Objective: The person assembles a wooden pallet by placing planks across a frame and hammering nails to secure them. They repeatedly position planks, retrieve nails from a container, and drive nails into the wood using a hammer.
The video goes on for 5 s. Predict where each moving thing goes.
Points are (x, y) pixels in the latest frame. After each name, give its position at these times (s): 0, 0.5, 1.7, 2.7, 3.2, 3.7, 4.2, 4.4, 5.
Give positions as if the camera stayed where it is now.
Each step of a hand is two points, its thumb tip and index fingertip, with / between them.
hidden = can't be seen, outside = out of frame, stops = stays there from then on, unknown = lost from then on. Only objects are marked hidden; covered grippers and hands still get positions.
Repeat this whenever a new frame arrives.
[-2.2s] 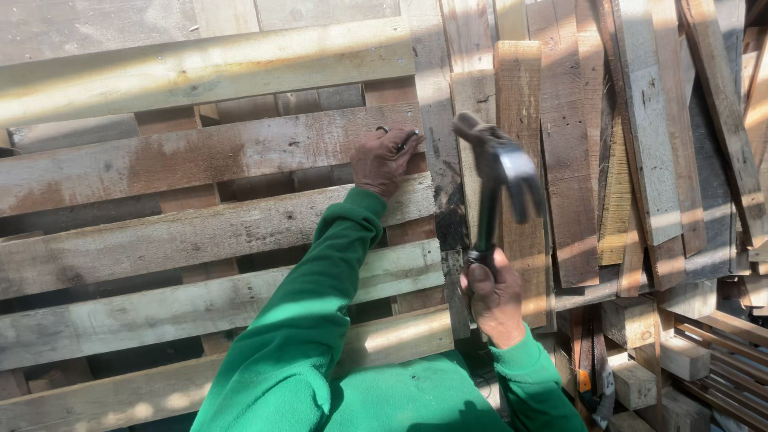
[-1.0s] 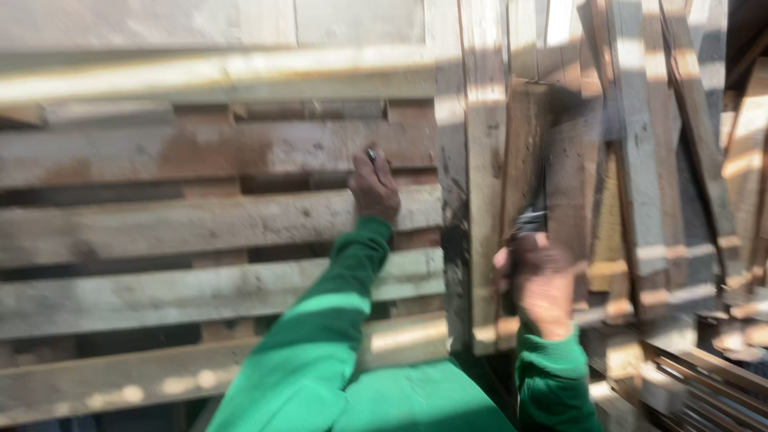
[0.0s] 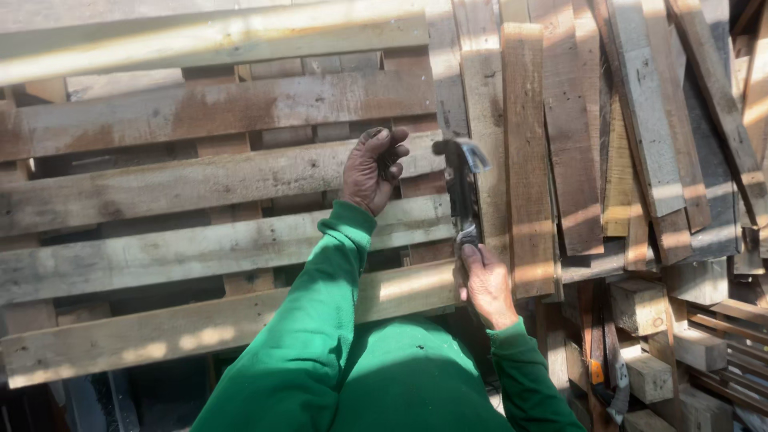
claw hammer: (463, 198) (462, 208) (487, 198) (637, 208) (596, 200) (482, 203) (478, 274) (464, 283) (451, 277)
bunch of nails: (386, 158) (395, 175) (402, 154) (366, 133) (360, 130) (354, 127) (407, 203) (412, 207) (408, 211)
left hand: (380, 137)/(379, 134) (392, 152)/(392, 153) (419, 154)/(419, 148) (370, 120)/(366, 115) (362, 114)/(358, 112) (362, 111)/(362, 114) (427, 208)/(425, 202) (429, 213)/(429, 207) (428, 223)/(433, 216)
right hand: (465, 252)/(460, 261) (462, 244)/(457, 263) (478, 255)/(468, 261) (618, 239)/(580, 228) (590, 235)/(545, 226) (477, 258)/(472, 258) (469, 327)/(461, 331) (455, 328)/(447, 329) (445, 327)/(440, 332)

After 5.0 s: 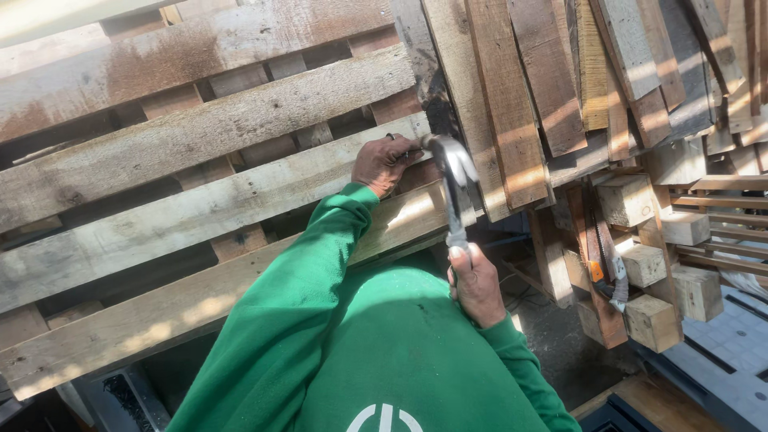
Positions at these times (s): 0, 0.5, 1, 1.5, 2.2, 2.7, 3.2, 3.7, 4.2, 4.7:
claw hammer: (452, 204) (456, 199) (468, 203) (481, 194) (548, 196) (484, 229) (497, 236) (524, 227) (485, 247) (470, 246)
bunch of nails: (396, 148) (351, 110) (356, 119) (360, 116) (375, 180) (395, 198) (408, 184) (404, 185) (420, 160) hidden
left hand: (419, 156)/(422, 148) (362, 105)/(357, 97) (364, 110)/(356, 97) (373, 103)/(365, 104) (361, 154)/(368, 153) (394, 183)/(401, 189) (430, 185)/(427, 175) (423, 182)/(422, 172) (425, 159)/(424, 147) (436, 133)/(436, 139)
right hand: (455, 253)/(451, 262) (464, 239)/(459, 253) (472, 237)/(469, 238) (478, 230)/(472, 229) (518, 280)/(501, 268) (495, 286)/(486, 292) (506, 290)/(494, 295) (528, 303)/(511, 297) (485, 283)/(481, 297) (467, 282)/(461, 293)

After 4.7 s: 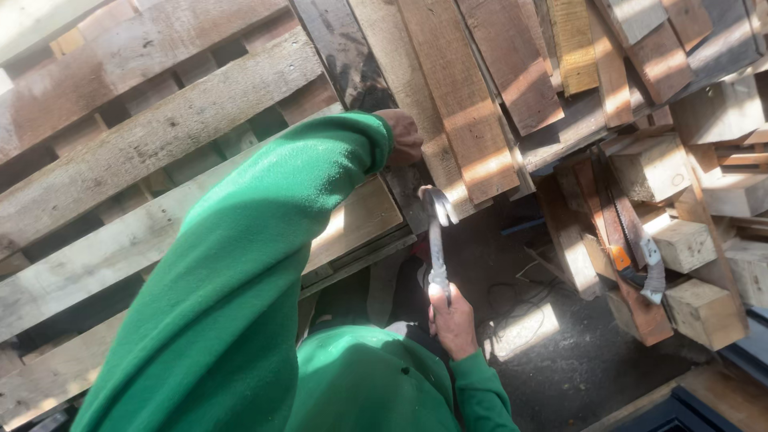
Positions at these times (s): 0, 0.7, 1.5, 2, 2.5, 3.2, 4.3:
claw hammer: (437, 246) (444, 242) (427, 249) (413, 236) (410, 239) (673, 315) (415, 229)
bunch of nails: hidden hidden (346, 186) (351, 183) (306, 167) (295, 180) (327, 193)
left hand: (386, 124)/(386, 131) (430, 138)/(433, 131) (367, 180)/(364, 170) (377, 183)/(374, 174) (316, 172)/(311, 159) (293, 174)/(288, 163) (351, 187)/(347, 178)
right hand: (434, 288)/(432, 298) (439, 280)/(434, 293) (434, 295)/(437, 299) (426, 294)/(433, 295) (450, 284)/(445, 280) (554, 343)/(526, 306) (428, 305)/(430, 295)

